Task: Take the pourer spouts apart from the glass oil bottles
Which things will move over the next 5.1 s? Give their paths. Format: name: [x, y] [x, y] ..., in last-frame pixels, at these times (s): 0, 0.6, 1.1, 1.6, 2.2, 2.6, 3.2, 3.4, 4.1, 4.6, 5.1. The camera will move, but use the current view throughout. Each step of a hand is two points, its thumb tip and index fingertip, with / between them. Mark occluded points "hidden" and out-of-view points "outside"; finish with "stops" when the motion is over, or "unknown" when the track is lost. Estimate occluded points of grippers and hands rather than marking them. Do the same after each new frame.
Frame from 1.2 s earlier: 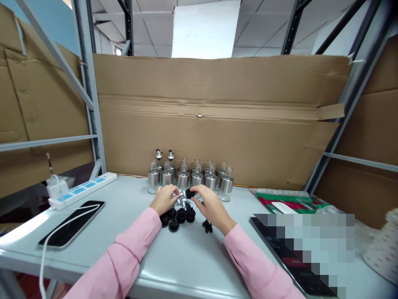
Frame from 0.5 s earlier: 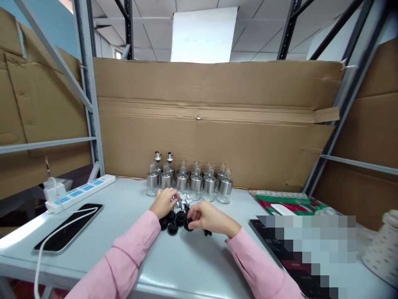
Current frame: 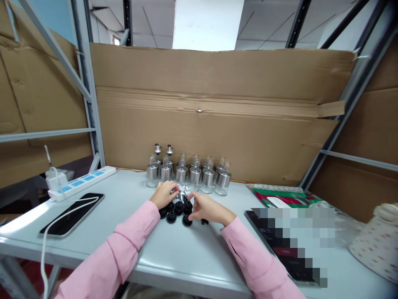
glass oil bottle with steel sleeve: [170, 166] [170, 166] [170, 165] [172, 152] [202, 173] [203, 178] [202, 192] [202, 195] [201, 179] [204, 176] [163, 167]
silver pourer spout: [170, 149] [170, 149] [171, 148] [172, 134] [192, 143] [195, 150] [190, 149] [191, 149] [177, 139] [191, 155] [162, 142]
black spout lever cap: [170, 145] [170, 145] [171, 145] [172, 130] [187, 135] [192, 144] [187, 143] [187, 142] [174, 132] [194, 148] [163, 137]
left hand: [178, 191]/[178, 193] [168, 158]/[167, 153] [172, 149]/[171, 148] [173, 132]/[172, 130] [187, 134]/[190, 133] [217, 154]/[207, 157] [210, 149]/[201, 154] [213, 150]/[202, 154] [197, 137]/[190, 144] [200, 163]/[202, 156] [169, 150]/[168, 146]
right hand: [190, 220]/[188, 203] [188, 202]/[189, 197] [190, 192]/[191, 193] [198, 183]/[197, 187] [195, 183]/[206, 166] [195, 189]/[204, 177] [215, 203]/[191, 200] [209, 207]/[190, 201] [195, 189]/[203, 175] [194, 185]/[207, 169] [202, 179]/[208, 168]

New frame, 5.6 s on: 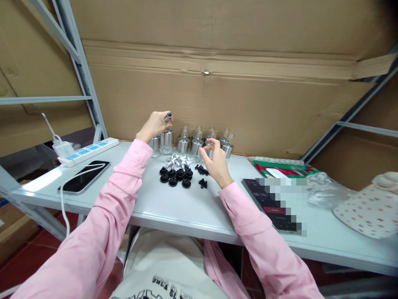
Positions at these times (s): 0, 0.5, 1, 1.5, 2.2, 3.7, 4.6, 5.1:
silver pourer spout: [167, 119] [172, 127] [169, 129] [170, 129] [194, 161] [185, 174] [169, 157] [169, 156]
black spout lever cap: [169, 115] [173, 124] [171, 127] [171, 126] [197, 155] [189, 171] [209, 161] [214, 172]
left hand: [170, 126]/[172, 123] [172, 133]/[175, 131] [172, 133]/[172, 132] [171, 133]/[172, 132] [206, 176]/[184, 169] [189, 185]/[183, 186] [178, 160]/[172, 163] [177, 159]/[173, 161]
right hand: [201, 149]/[205, 141] [197, 152]/[199, 146] [196, 153]/[199, 148] [197, 154]/[198, 150] [203, 154]/[199, 148] [179, 177]/[188, 172] [211, 158]/[211, 164] [215, 169]/[213, 174]

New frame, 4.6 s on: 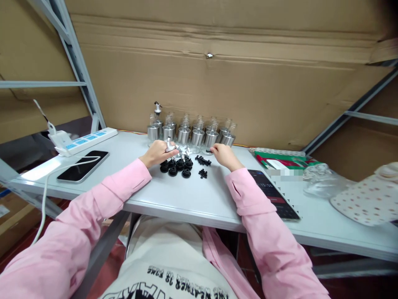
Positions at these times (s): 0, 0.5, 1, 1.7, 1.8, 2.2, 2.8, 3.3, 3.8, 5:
silver pourer spout: [169, 147] [169, 146] [168, 146] [169, 147] [169, 147] [169, 148] [171, 149] [186, 168] [185, 167] [186, 154]
black spout lever cap: [210, 151] [214, 162] [213, 164] [210, 164] [210, 164] [208, 162] [207, 162] hidden hidden hidden
left hand: [178, 150]/[172, 154] [177, 149]/[172, 151] [177, 149]/[173, 151] [178, 150]/[173, 152] [177, 150]/[173, 152] [178, 151]/[173, 153] [180, 154]/[168, 158] [192, 179]/[176, 172] [191, 178]/[180, 173] [191, 164]/[183, 159]
right hand: [211, 149]/[211, 155] [215, 160]/[213, 165] [220, 160]/[213, 160] [214, 160]/[209, 156] [213, 159]/[209, 156] [211, 155]/[208, 155] [208, 150]/[204, 153] [188, 156]/[186, 159] [188, 158]/[190, 161] [193, 147]/[197, 155]

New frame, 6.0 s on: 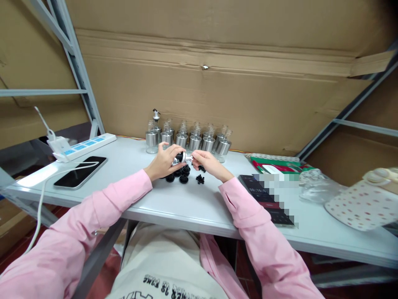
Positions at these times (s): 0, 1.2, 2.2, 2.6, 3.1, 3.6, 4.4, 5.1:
silver pourer spout: [186, 157] [177, 151] [179, 154] stops
small black spout plug: [192, 158] [203, 172] [198, 170] [199, 171] [195, 177] [197, 178] hidden hidden
black ribbed stopper: [180, 157] [173, 151] stops
left hand: [185, 163]/[185, 153] [179, 156]/[176, 149] [182, 160]/[179, 153] stops
right hand: [191, 153]/[196, 162] [207, 174]/[204, 175] [198, 171]/[203, 177] [200, 171]/[202, 179] [194, 176]/[198, 178] [196, 178]/[198, 179] [203, 184]/[203, 178] [205, 185]/[200, 177]

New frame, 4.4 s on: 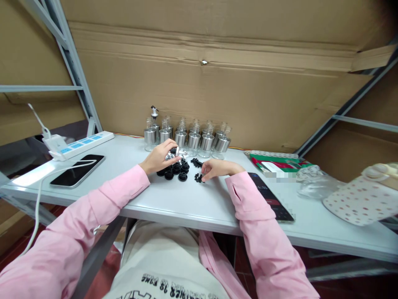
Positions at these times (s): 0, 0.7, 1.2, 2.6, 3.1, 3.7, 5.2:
right hand: [202, 182]/[202, 175] [204, 182]/[199, 175] [202, 180]/[196, 177] [193, 172]/[198, 177] [193, 175]/[198, 178] [195, 176]/[198, 177] [186, 159]/[188, 161]

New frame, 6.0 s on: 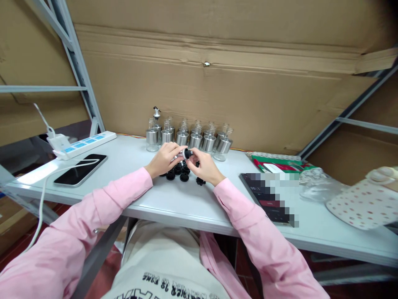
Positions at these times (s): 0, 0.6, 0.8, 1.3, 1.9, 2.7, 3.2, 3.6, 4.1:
silver pourer spout: [183, 154] [181, 151] [181, 147] [185, 138] [176, 140] [184, 143] [182, 141] [179, 141] [171, 132]
black ribbed stopper: [188, 154] [189, 147] [189, 145] [190, 138] [181, 141] [188, 144] [187, 142] [185, 142] [197, 143]
left hand: [183, 158]/[187, 149] [184, 158]/[180, 155] [181, 154]/[178, 152] [182, 136]/[179, 143] [176, 135]/[167, 145] [181, 140]/[180, 144] [179, 139]/[178, 143] [178, 133]/[173, 146] [168, 128]/[168, 139]
right hand: [188, 162]/[187, 159] [183, 145]/[184, 152] [184, 137]/[187, 152] [192, 131]/[191, 147] [180, 146]/[181, 145] [189, 139]/[189, 146] [189, 140]/[191, 143] [187, 146]/[189, 143] [195, 147]/[192, 146]

